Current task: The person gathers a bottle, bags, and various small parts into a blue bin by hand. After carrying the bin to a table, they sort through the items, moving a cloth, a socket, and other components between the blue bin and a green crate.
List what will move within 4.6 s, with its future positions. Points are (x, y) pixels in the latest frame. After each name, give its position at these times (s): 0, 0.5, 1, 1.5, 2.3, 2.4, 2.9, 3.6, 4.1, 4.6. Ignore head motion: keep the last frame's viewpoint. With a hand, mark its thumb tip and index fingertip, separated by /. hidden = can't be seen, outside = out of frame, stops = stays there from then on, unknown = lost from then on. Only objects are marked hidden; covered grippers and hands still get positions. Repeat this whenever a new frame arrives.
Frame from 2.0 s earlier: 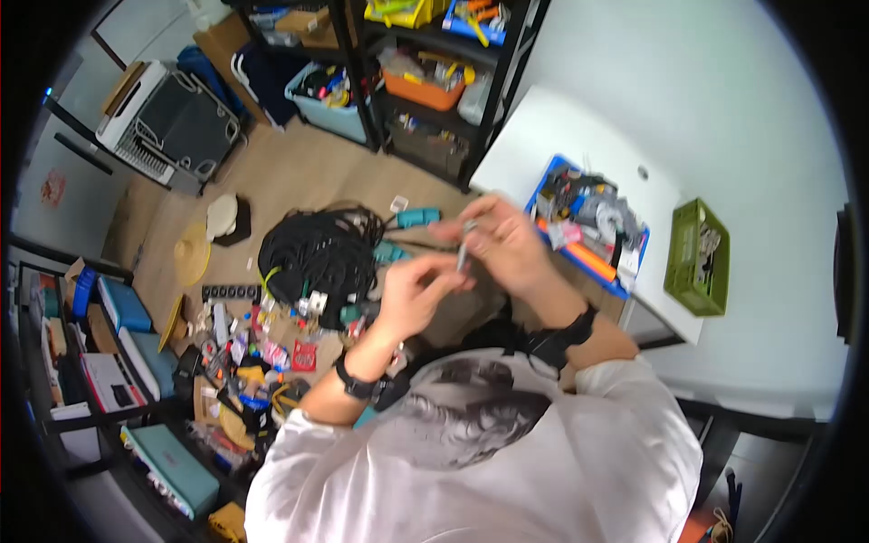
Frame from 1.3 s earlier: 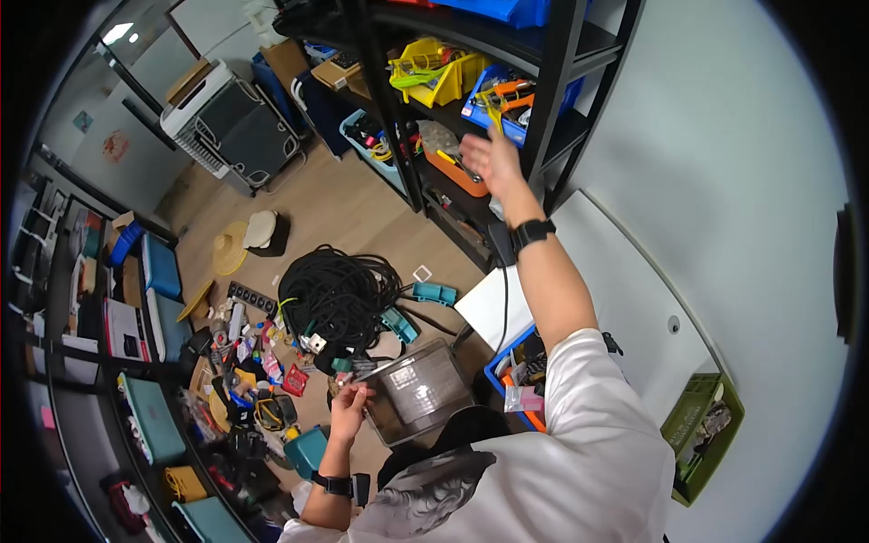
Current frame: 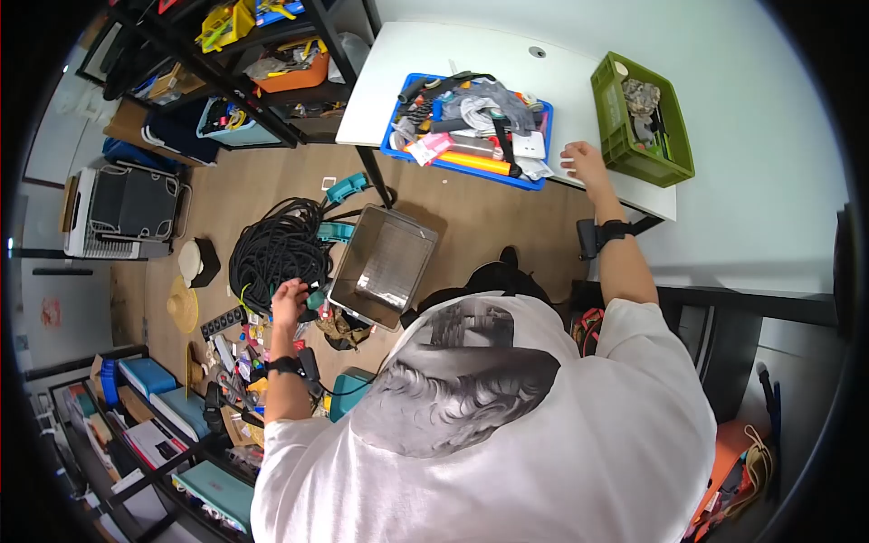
blue plastic bin: (468, 130) (468, 130) (472, 133) (477, 110) (508, 89) stops
dark grey striped cloth: (500, 103) (500, 103) (500, 103) (500, 103) (528, 62) (538, 56) (653, 89) (632, 113) (603, 75) (670, 133)
left hand: (296, 280)/(300, 279) (384, 192)/(378, 190) (395, 140)/(375, 146) (406, 104)/(401, 116) (400, 100)/(394, 98) (394, 93)/(388, 89) (628, 116)/(623, 97) (631, 80)/(632, 89) (621, 53)/(626, 48) (635, 111)/(644, 112)
right hand: (565, 144)/(563, 147) (545, 165)/(549, 155) (536, 157)/(538, 159) (553, 137)/(556, 135) (553, 73)/(553, 68) (564, 55)/(563, 53) (706, 71)/(697, 54) (667, 120)/(664, 101) (625, 73)/(610, 65) (675, 139)/(674, 130)

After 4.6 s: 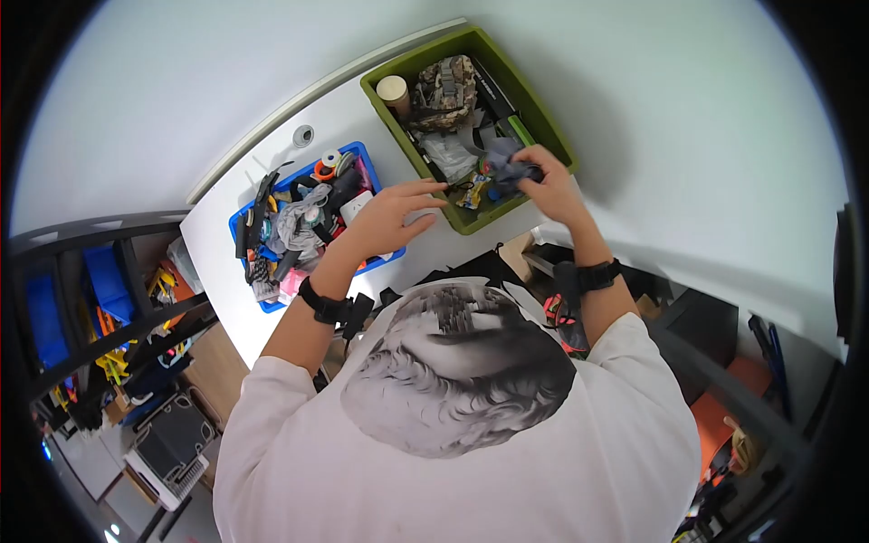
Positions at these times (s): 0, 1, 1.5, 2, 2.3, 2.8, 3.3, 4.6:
dark grey striped cloth: (509, 162) (525, 168) (529, 169) (529, 169) (529, 169) (529, 169) hidden hidden
light grey cloth: (297, 224) (304, 207) (281, 229) (248, 301) (261, 290) (313, 253) (538, 155) (521, 166)
white square socket: (356, 208) (356, 208) (356, 208) (356, 208) (356, 208) (356, 208) (356, 208) (333, 204)
left hand: (431, 227)/(446, 208) (296, 226)/(282, 203) (260, 232)/(251, 233) (223, 325)/(212, 318) (232, 344)/(222, 333) (300, 276)/(296, 255) (331, 240)/(325, 235) (320, 226)/(315, 218)
right hand: (518, 183)/(510, 166) (522, 182)/(536, 173) (480, 215)/(484, 186) (268, 283)/(259, 254) (276, 246)/(266, 231) (319, 278)/(294, 253) (554, 162)/(544, 158) (501, 149)/(508, 138)

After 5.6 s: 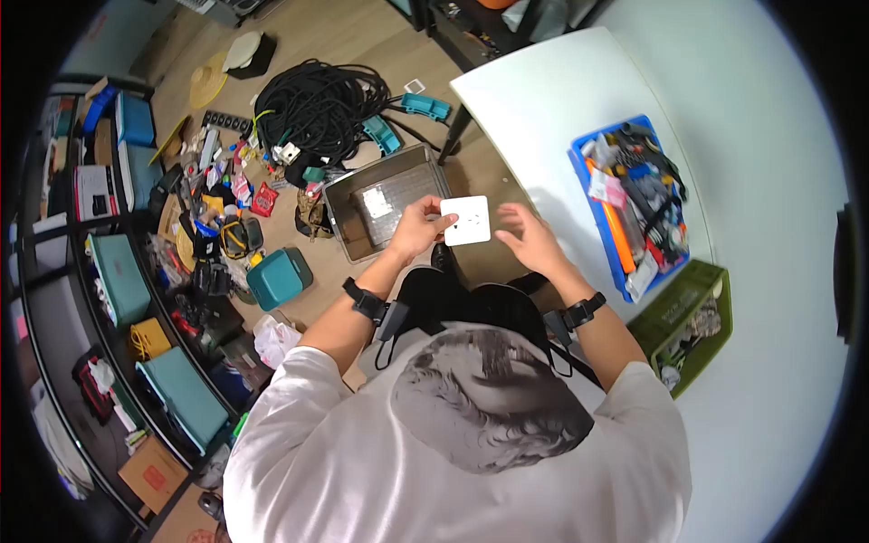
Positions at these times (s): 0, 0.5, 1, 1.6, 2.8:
white square socket: (466, 220) (425, 205) (435, 207) (435, 207) hidden
left hand: (456, 218)/(450, 214) (426, 207)/(420, 205) (436, 226)/(441, 225) (435, 162)/(437, 160) (626, 133)/(620, 119)
right hand: (503, 232)/(506, 208) (532, 229)/(534, 197) (537, 236)/(538, 207) (573, 196)/(574, 189) (676, 333)/(679, 326)

